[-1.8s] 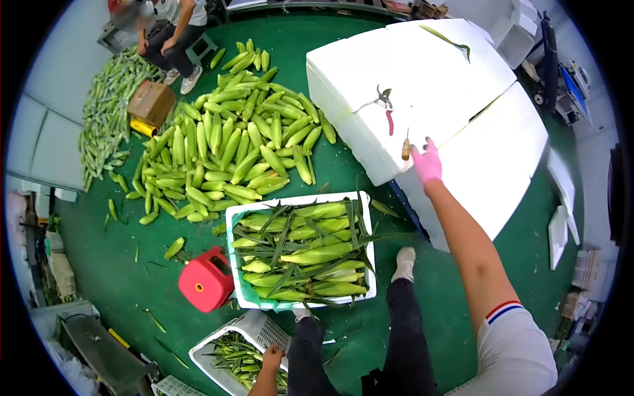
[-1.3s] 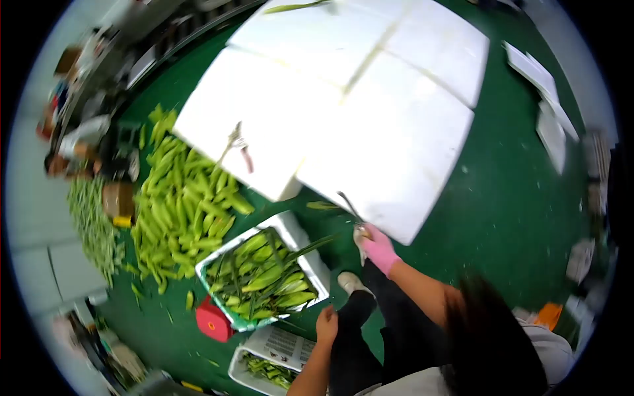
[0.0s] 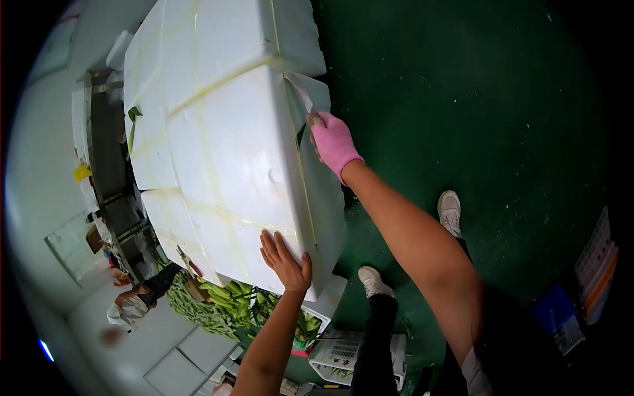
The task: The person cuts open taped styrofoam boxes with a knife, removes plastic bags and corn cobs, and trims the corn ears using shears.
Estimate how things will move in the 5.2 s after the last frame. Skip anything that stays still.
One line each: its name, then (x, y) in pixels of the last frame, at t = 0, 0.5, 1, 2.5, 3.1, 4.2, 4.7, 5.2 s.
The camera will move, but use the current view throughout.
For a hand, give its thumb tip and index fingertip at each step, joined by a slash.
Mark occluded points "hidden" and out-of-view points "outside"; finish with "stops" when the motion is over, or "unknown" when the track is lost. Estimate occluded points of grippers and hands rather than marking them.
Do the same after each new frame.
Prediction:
curved knife with wooden handle: (307, 103) (333, 267) (334, 306) (300, 293) (464, 240) (213, 65) (304, 103) (224, 87)
white styrofoam box of corn: (317, 183) (317, 183) (317, 183) (317, 183) (317, 183) (285, 194) (311, 192) (318, 193)
white styrofoam lid: (238, 178) (238, 178) (238, 178) (238, 178) (238, 178) (251, 191) (279, 195) (288, 207)
left hand: (305, 251)/(275, 232) (275, 273)/(266, 249) (333, 363)/(328, 355) (347, 368)/(345, 361) (269, 288)/(282, 275) (277, 290)/(293, 280) (298, 331)/(307, 313) (304, 288)/(318, 269)
right hand: (310, 118)/(310, 126) (338, 282)/(335, 282) (336, 318)/(333, 316) (303, 303)/(305, 298) (468, 260)/(472, 254) (228, 82)/(232, 68) (312, 125)/(316, 108) (233, 90)/(239, 88)

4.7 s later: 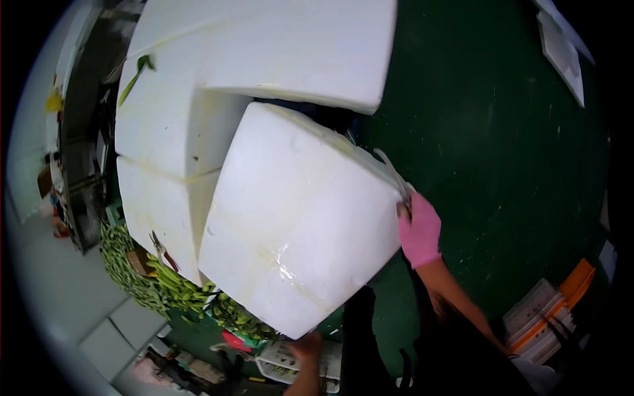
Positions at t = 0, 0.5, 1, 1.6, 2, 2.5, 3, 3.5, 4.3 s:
curved knife with wooden handle: (396, 180) (311, 110) (335, 119) (459, 252) (385, 152) (318, 154) (269, 115) (288, 140) (321, 186)
white styrofoam box of corn: (312, 213) (316, 213) (332, 203) (307, 221) stops
white styrofoam lid: (297, 218) (293, 228) (302, 228) (295, 233) (255, 243) (164, 215) (157, 193) (141, 231) (94, 220)
left hand: (283, 339)/(295, 324) (315, 308)/(324, 292) (320, 297)/(334, 275) (315, 307)/(330, 287) (238, 360)/(262, 340) (139, 352)/(109, 339) (107, 306)/(83, 287) (107, 318)/(88, 303) (100, 291)/(109, 283)
right hand: (402, 206)/(407, 191) (326, 123)/(324, 120) (346, 126)/(346, 130) (467, 254)/(463, 250) (402, 177)/(399, 164) (331, 170)/(332, 162) (267, 119)/(270, 126) (240, 229)/(242, 223) (319, 205)/(332, 188)

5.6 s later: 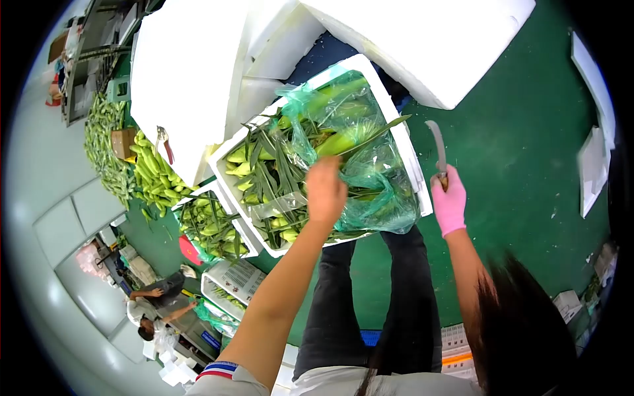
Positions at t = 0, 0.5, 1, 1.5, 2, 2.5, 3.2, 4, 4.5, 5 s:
curved knife with wooden handle: (440, 156) (398, 117) (397, 116) (416, 150) (301, 241) outside (437, 188) (461, 209) (329, 224) (335, 231)
white styrofoam box of corn: (319, 158) (311, 161) (307, 162) (289, 176) (289, 176) (325, 166) (317, 167) (348, 212) (306, 253) (300, 254)
torn green plastic bag piece: (342, 173) (334, 158) (146, 312) (228, 209) (306, 218) outside stops
left hand: (338, 183)/(334, 159) (372, 189)/(359, 185) (139, 339)/(146, 347) (241, 216)/(249, 212) (280, 247)/(287, 229) (258, 226)/(245, 227) (267, 222)/(262, 217) (310, 280)/(304, 274) (315, 300)/(313, 298) (303, 298)/(299, 297)
right hand: (434, 177)/(437, 166) (390, 139)/(400, 125) (392, 139)/(402, 124) (403, 176)/(406, 165) (299, 271)/(304, 260) outside (434, 198)/(436, 196) (455, 187)/(454, 180) (337, 238)/(340, 231) (339, 244)/(340, 239)

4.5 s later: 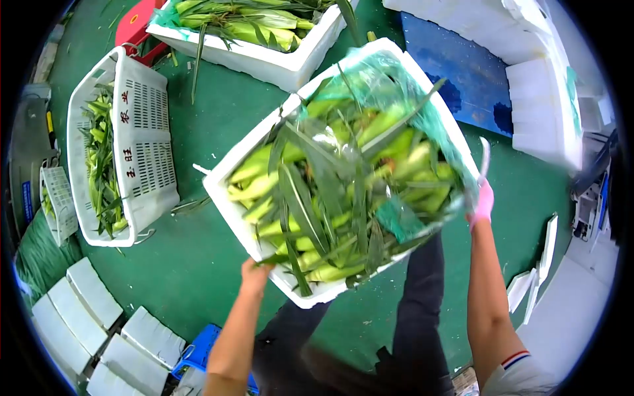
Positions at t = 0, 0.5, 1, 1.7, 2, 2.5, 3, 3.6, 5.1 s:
curved knife with wooden handle: (484, 165) (451, 178) (515, 244) (571, 203) (572, 193) (572, 198) (568, 195) (557, 190) (550, 84)
white styrofoam box of corn: (342, 173) (338, 167) (375, 170) stops
torn green plastic bag piece: (573, 99) (573, 99) (573, 99) (573, 99) (566, 108) (550, 115) (523, 167) (514, 198) (563, 146)
left hand: (273, 261)/(268, 255) (254, 245)/(237, 237) (436, 236)/(420, 224) (578, 178)/(580, 165) (571, 148)/(574, 138) (566, 158)/(564, 153) (550, 209)/(550, 187) (545, 220)/(541, 215) (547, 193)/(543, 188)
right hand: (470, 186)/(472, 182) (444, 196)/(446, 191) (512, 256)/(509, 254) (570, 205)/(568, 206) (573, 197)/(570, 194) (572, 199)/(569, 196) (568, 197)/(564, 195) (560, 195)/(555, 193) (551, 95)/(551, 87)

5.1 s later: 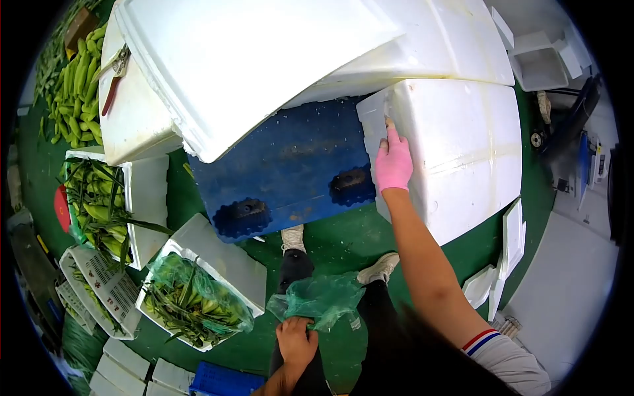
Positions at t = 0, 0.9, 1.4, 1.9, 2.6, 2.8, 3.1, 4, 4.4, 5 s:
curved knife with wooden handle: (387, 117) (424, 266) (528, 189) (520, 198) (524, 139) (522, 135) (521, 139) (479, 256) (526, 204) (523, 204)
white styrofoam box of corn: (396, 153) (396, 153) (410, 150) (446, 164) (461, 163) (475, 165) stops
white styrofoam lid: (466, 158) (466, 158) (471, 151) (471, 162) (437, 158) (440, 159) (444, 160) (454, 161) (527, 114) (546, 169)
torn green plastic bag piece: (319, 299) (310, 285) (420, 247) (409, 263) (442, 252) (445, 252) (447, 251) (438, 253) (544, 227) (559, 100)
left hand: (311, 330)/(310, 323) (303, 315)/(304, 318) (430, 226)/(422, 226) (427, 257)/(420, 246) (454, 229)/(445, 222) (457, 229)/(447, 223) (459, 227)/(450, 221) (461, 234)/(453, 230) (575, 210)/(564, 198) (583, 151)/(576, 136)
right hand: (386, 142)/(389, 121) (416, 289)/(424, 277) (527, 194)/(527, 190) (520, 208)/(520, 203) (525, 150)/(520, 144) (523, 146)/(518, 141) (521, 149)/(517, 144) (484, 265)/(479, 262) (526, 217)/(523, 211) (521, 121)/(515, 120)

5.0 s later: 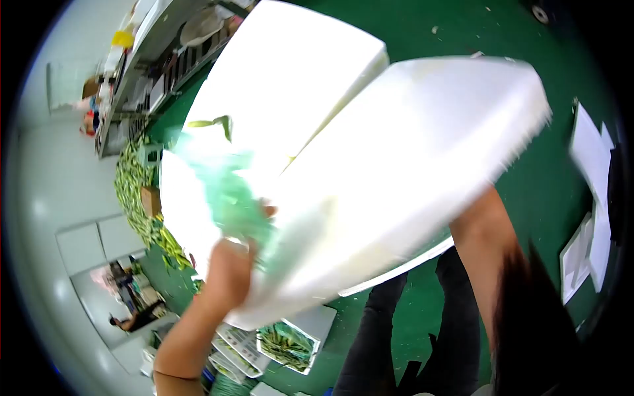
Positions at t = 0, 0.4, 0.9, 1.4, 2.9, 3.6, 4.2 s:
curved knife with wooden handle: (480, 200) (452, 216) (412, 238) (559, 290) (439, 303) (375, 214) (434, 200)
white styrofoam box of corn: (401, 262) (401, 262) (401, 262) (401, 262) (401, 262) (401, 262) (344, 176)
white styrofoam lid: (386, 188) (379, 191) (129, 197) (511, 197) (593, 167) stops
torn green plastic bag piece: (228, 193) (287, 273) (91, 300) (515, 102) (363, 231) (220, 290) (307, 144)
green plastic liner bag: (390, 192) (390, 192) (390, 192) hidden (368, 198) (245, 289) (319, 158)
left hand: (239, 236)/(244, 213) (280, 317)/(280, 295) (119, 311)/(116, 287) (525, 142)/(510, 139) (354, 252)/(355, 248) (256, 301)/(259, 293) (339, 172)/(347, 172)
right hand: (403, 92)/(403, 95) (318, 216)/(324, 216) (391, 263)/(392, 260) (561, 286)/(553, 283) (420, 321)/(421, 312) (371, 241)/(376, 225) (418, 228)/(417, 223)

